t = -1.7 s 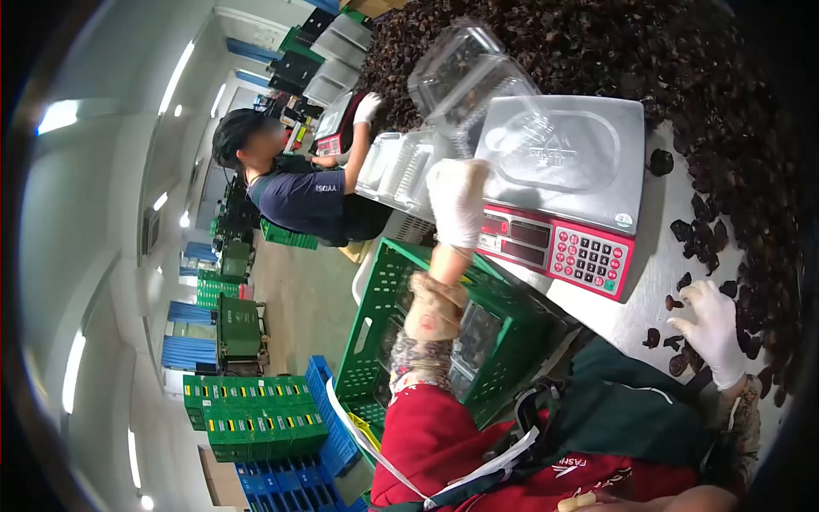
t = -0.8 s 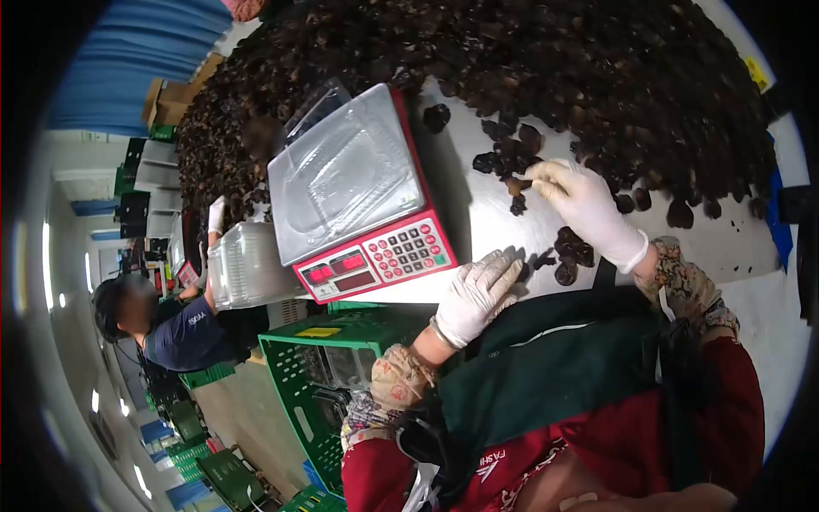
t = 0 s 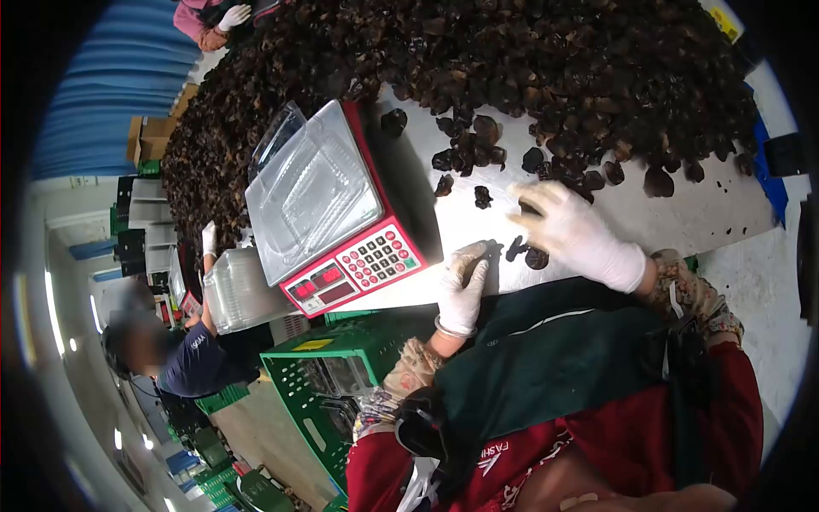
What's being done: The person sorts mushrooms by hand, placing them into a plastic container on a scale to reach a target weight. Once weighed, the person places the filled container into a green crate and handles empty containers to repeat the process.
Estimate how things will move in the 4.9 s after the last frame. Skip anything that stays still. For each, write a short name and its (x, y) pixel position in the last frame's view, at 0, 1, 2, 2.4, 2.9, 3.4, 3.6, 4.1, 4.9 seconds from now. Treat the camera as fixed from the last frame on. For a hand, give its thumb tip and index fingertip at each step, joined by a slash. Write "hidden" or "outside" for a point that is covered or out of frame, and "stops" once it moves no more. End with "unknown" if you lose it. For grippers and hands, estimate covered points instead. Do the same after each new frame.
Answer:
left hand: (485, 266)/(483, 251) (536, 243)/(485, 193) (504, 233)/(443, 193) (456, 195)/(450, 181) (470, 209)/(439, 184) (461, 209)/(462, 206) (445, 192)/(442, 177) (442, 164)/(441, 159) (406, 180)/(408, 169)
right hand: (537, 232)/(518, 213) (534, 259)/(522, 232) (512, 202)/(506, 180) (497, 172)/(498, 160) (504, 187)/(503, 183) (506, 164)/(502, 162) (514, 156)/(509, 154) (511, 166)/(512, 162) (538, 207)/(549, 206)

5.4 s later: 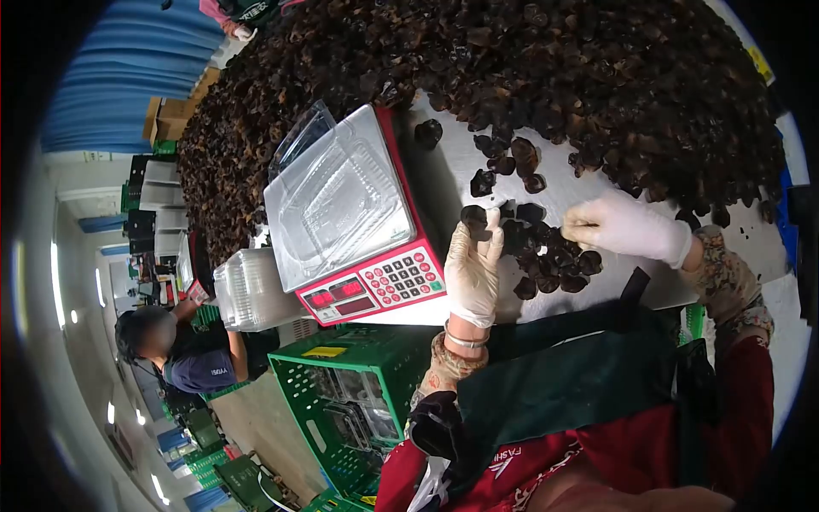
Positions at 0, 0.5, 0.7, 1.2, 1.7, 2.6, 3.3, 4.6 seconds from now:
handful of dark mushrooms: (546, 253) (546, 253) (546, 253) (546, 253) (546, 253) (544, 259) (359, 201) (324, 227)
small handful of dark mushrooms: hidden hidden hidden hidden hidden hidden (494, 290) (529, 263)
brown mushroom piece: (475, 220) (479, 243) (473, 249) (467, 248) hidden hidden hidden hidden
left hand: (456, 228)/(472, 214) (461, 252)/(482, 237) (466, 256)/(472, 269) (468, 260)/(478, 250) (518, 272)/(512, 244) (547, 286)/(528, 215) (371, 207)/(330, 176) (508, 243)/(537, 239)
right hand: (574, 238)/(572, 241) (502, 206)/(500, 198) (519, 206)/(520, 202) (532, 226)/(537, 226) (644, 284)/(647, 283) (570, 279)/(537, 240) (380, 210)/(337, 194) (554, 229)/(551, 224)

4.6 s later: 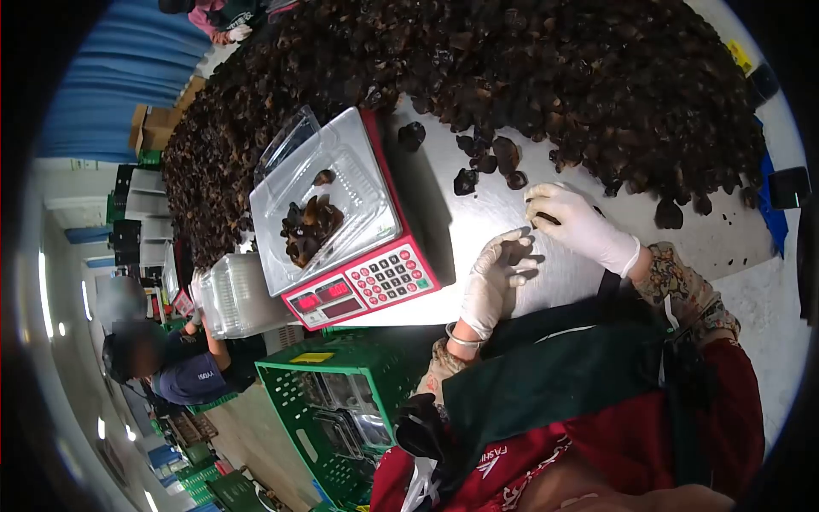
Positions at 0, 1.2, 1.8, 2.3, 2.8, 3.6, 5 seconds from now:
small handful of dark mushrooms: (514, 256) (487, 267) (375, 257) (287, 227) hidden hidden hidden
few dark mushroom pieces: (496, 159) (497, 167) (455, 173) (318, 172) (319, 177) hidden hidden
left hand: (492, 238)/(521, 234) (461, 243)/(493, 235) (333, 246)/(363, 223) (246, 262)/(251, 225) (294, 238)/(268, 230) (315, 234)/(285, 223) (464, 239)/(440, 206)
right hand: (538, 222)/(534, 218) (495, 177)/(488, 167) (453, 181)/(445, 173) (300, 160)/(303, 152) (413, 145)/(409, 134) (343, 160)/(337, 140) (496, 227)/(487, 196)

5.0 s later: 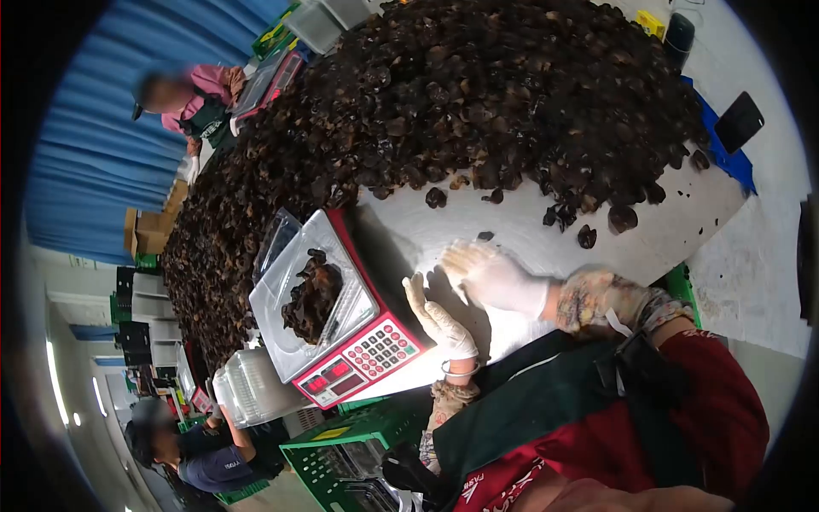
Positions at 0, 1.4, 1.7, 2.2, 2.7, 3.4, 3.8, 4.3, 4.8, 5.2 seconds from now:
left hand: (429, 304)/(406, 280) (478, 288)/(451, 263) (552, 260)/(520, 213) (507, 308)/(460, 278) (511, 307)/(459, 269) (511, 268)/(507, 249) (485, 284)/(477, 277) (438, 315)/(433, 297) (496, 300)/(474, 276) (491, 312)/(483, 305)
right hand: (462, 285)/(448, 260) (642, 235)/(628, 235) (598, 115)/(598, 83) (530, 265)/(514, 245) (555, 182)/(560, 152) (541, 251)/(529, 246) (669, 250)/(653, 236) (559, 204)/(549, 185) (551, 153)/(560, 126) (531, 236)/(524, 226)

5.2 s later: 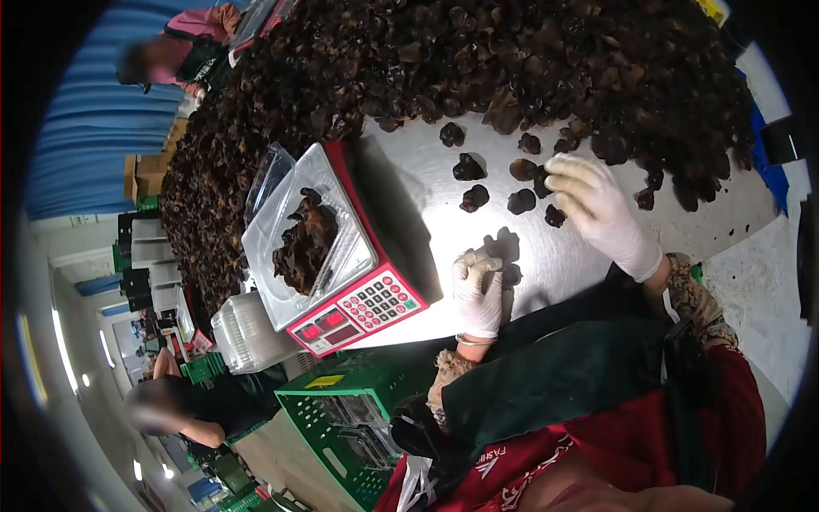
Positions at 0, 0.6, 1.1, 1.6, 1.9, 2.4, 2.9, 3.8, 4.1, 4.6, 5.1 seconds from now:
large handful of dark mushrooms: hidden hidden hidden hidden hidden hidden (501, 239) (501, 239) (480, 256) (483, 254) (491, 266)
left hand: (503, 271)/(496, 263) (506, 273)/(506, 268) (524, 274)/(486, 237) (529, 276)/(470, 228) (527, 276)/(468, 228) (524, 276)/(465, 227) (524, 276)/(465, 229) (524, 271)/(440, 234) (506, 266)/(434, 238) (512, 268)/(431, 239) (511, 304)/(434, 253)
right hand: (561, 197)/(555, 184) (518, 250)/(514, 241) (569, 210)/(571, 183) (625, 80)/(638, 55) (539, 202)/(535, 170) (563, 169)/(566, 137) (535, 212)/(540, 170) (478, 197)/(476, 162) (488, 302)/(482, 269) (506, 272)/(496, 238) (533, 276)/(518, 249)

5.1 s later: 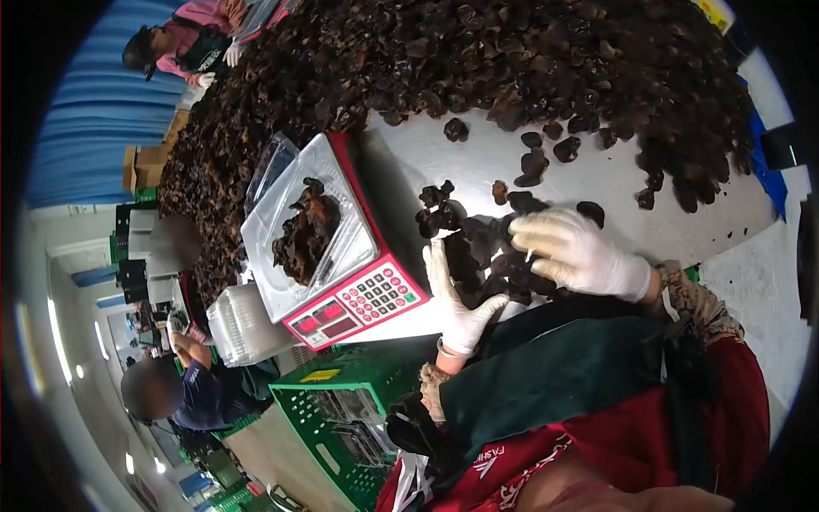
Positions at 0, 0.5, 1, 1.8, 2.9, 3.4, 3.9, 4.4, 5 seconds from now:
clear plastic clamshell container: (307, 224) (307, 224) (307, 224) (307, 224) (307, 224) (307, 224) (292, 228) (331, 222) (323, 347)
large handful of dark mushrooms: (493, 260) (494, 253) (355, 190) (305, 229) (305, 229) (305, 229) (290, 244) (318, 224) (309, 358)
left hand: (511, 299)/(436, 246) (487, 275)/(447, 223) (350, 218)/(310, 175) (240, 296)/(220, 252) (304, 273)/(265, 235) (228, 258)/(234, 244) (211, 272)/(224, 242) (292, 291)/(302, 278) (301, 417)/(296, 397)
right hand: (535, 270)/(520, 243) (529, 266)/(490, 219) (374, 208)/(322, 179) (482, 220)/(450, 202) (309, 199)/(317, 201) (387, 202)/(376, 193) (327, 285)/(310, 276) (349, 199)/(344, 185) (334, 321)/(324, 290)

